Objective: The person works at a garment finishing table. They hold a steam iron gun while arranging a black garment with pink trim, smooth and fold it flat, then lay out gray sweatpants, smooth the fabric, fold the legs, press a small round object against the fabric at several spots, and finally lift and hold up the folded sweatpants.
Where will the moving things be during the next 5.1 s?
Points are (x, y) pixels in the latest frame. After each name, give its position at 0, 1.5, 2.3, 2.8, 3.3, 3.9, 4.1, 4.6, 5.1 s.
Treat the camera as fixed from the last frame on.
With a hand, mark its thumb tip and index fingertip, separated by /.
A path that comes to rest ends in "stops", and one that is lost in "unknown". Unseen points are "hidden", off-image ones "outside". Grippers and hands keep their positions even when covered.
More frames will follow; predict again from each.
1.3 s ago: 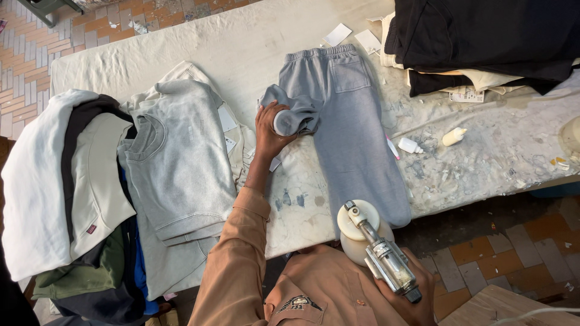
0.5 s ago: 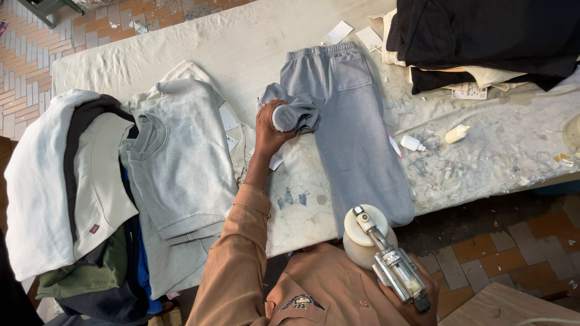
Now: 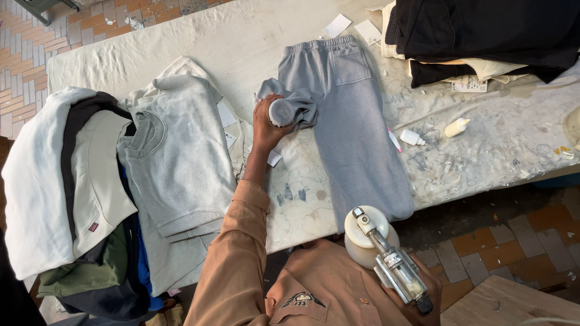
gray sweatpants: (344, 116) (345, 116) (345, 116) (342, 116) (333, 114) (330, 113) (333, 113) (335, 114) (338, 116)
spray gun with cream bottle: (384, 252) (388, 259) (387, 258) (432, 236) (509, 171) (499, 140) (507, 140) (508, 135) (508, 135)
left hand: (294, 126)/(284, 96) (294, 121)/(280, 92) (292, 121)/(279, 91) (294, 121)/(278, 99) (304, 152)/(279, 131) (302, 157)/(275, 141) (300, 156)/(273, 138) (296, 148)/(287, 151) (254, 118)/(256, 122)
right hand: (389, 270)/(395, 257) (398, 270)/(403, 260) (398, 267)/(405, 259) (413, 261)/(422, 256) (480, 187)/(516, 183) (484, 144)/(488, 149) (474, 163)/(502, 163) (393, 198)/(397, 192) (279, 163)/(296, 131)

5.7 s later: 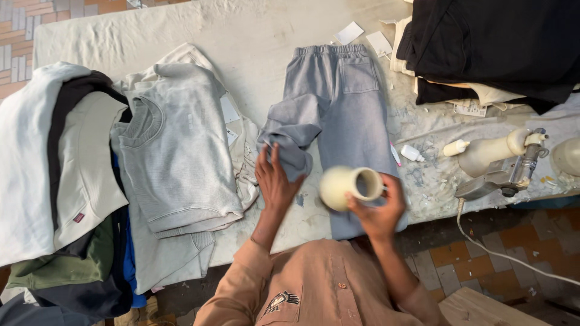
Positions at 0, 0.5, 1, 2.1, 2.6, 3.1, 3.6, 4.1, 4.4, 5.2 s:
gray sweatpants: (343, 127) (340, 130) (337, 139) (375, 106) (324, 124) (305, 144) (307, 147) (301, 138) (305, 143) (302, 130)
cream vase-shaped plastic flask: (349, 187) (438, 202) (441, 197) stops
left hand: (301, 175)/(272, 146) (277, 187)/(255, 160) (269, 234)/(258, 210) (403, 36)/(399, 47) (296, 57)/(282, 40) (319, 234)/(320, 206) (317, 250)/(323, 244) (324, 221)/(324, 202) (338, 237)/(335, 218) (293, 172)/(287, 157)
right hand: (347, 192)/(372, 175) (434, 201)/(466, 203) (414, 213)/(432, 214) (400, 205)/(414, 182) (336, 244)/(327, 206) (349, 246)/(353, 221) (362, 222)/(365, 222) (326, 197)/(331, 190) (355, 223)/(341, 206) (320, 172)/(335, 146)

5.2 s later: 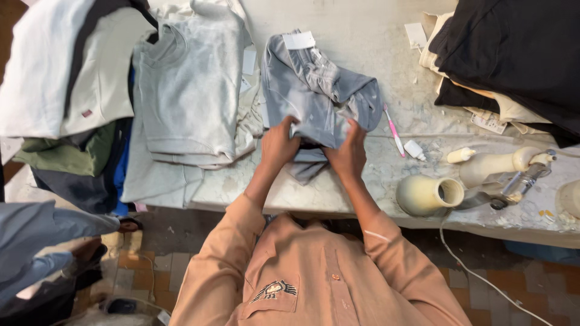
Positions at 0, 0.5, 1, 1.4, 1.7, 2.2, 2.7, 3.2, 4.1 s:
gray sweatpants: (315, 98) (347, 60) (321, 87) (330, 70) (323, 76) (322, 85) (317, 95) (318, 97) (328, 102)
cream vase-shaped plastic flask: (428, 195) (428, 195) (432, 195) (376, 175) (333, 166) (333, 174) hidden hidden hidden
left hand: (296, 138)/(295, 122) (296, 50)/(295, 26) (325, 162)/(323, 150) (343, 97)/(336, 82) (342, 119)/(339, 105) (318, 154)/(330, 141) (317, 176)/(321, 170) (323, 192)/(328, 177) (321, 203)/(321, 199)
right hand: (322, 144)/(344, 123) (356, 91)/(379, 60) (420, 184)/(476, 189) (367, 173)/(413, 154) (319, 168)/(354, 135) (370, 147)/(365, 139) (359, 173)/(359, 166) (360, 196)/(366, 160) (352, 194)/(356, 191)

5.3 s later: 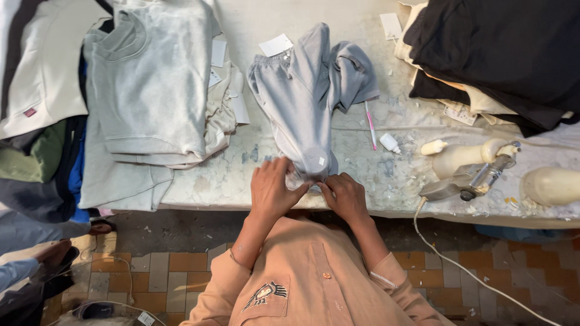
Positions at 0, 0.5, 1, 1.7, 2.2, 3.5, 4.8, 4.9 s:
left hand: (311, 186)/(294, 174) (331, 165)/(321, 138) (333, 168)/(314, 139) (334, 166)/(314, 138) (334, 170)/(315, 139) (332, 168)/(316, 139) (328, 173)/(321, 142) (328, 173)/(320, 143)
right hand: (320, 183)/(328, 186) (324, 192)/(334, 188) (331, 169)/(330, 166) (333, 163)/(333, 157) (333, 163)/(336, 162) (340, 165)/(337, 164) (330, 173)/(331, 166) (332, 171)/(333, 165)

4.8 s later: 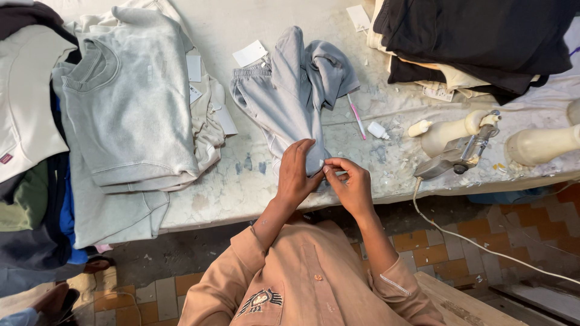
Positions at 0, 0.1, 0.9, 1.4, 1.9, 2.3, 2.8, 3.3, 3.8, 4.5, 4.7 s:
small cream squeeze bottle: (420, 129) (420, 129) (420, 129) (420, 129) (420, 129) (420, 129) (420, 129) (420, 129) (400, 115) (326, 150) (323, 149)
tiny white sticker: (322, 163) (322, 163) (322, 162) (323, 163) (336, 162) (346, 161) hidden hidden hidden hidden hidden
left hand: (323, 169)/(311, 140) (323, 169)/(310, 141) (320, 170)/(310, 142) (324, 171)/(311, 142) (319, 170)/(311, 142) (324, 170)/(312, 143) (322, 169)/(304, 143) (310, 168)/(300, 142) (308, 166)/(297, 133) (316, 167)/(308, 138) (317, 169)/(310, 138)
right hand: (325, 168)/(325, 161) (326, 166)/(326, 160) (330, 163)/(331, 161) (325, 166)/(329, 165) (321, 163)/(327, 168) (349, 165)/(350, 165) (373, 190)/(378, 191) (392, 154)/(401, 149) (395, 114)/(408, 115) (331, 157)/(330, 143) (330, 155)/(327, 142)

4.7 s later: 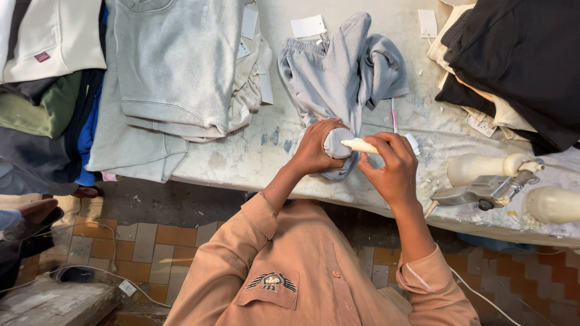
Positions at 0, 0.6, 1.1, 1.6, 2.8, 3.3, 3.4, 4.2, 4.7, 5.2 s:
gray sweatpants: (339, 81) (338, 82) (338, 84) (340, 80) (348, 71) stops
spray gun with cream bottle: (489, 182) (489, 182) (489, 182) (489, 182) (367, 242) (374, 243) (377, 243) (378, 249) stops
small cream squeeze bottle: (362, 146) (360, 146) (440, 165) stops
left hand: (343, 163)/(346, 131) (344, 163)/(347, 131) (341, 162)/(343, 130) (336, 159)/(340, 132) (317, 137)/(330, 108) (320, 136)/(331, 108) (320, 133)/(331, 106) (320, 134)/(333, 105) (319, 132)/(331, 103) (319, 130)/(331, 100)
right hand: (365, 154)/(368, 140) (364, 155)/(366, 140) (431, 156)/(458, 154) (435, 194)/(456, 213) (364, 269)/(373, 253) (370, 272)/(376, 251) (372, 273)/(379, 250) (374, 275)/(379, 256) stops

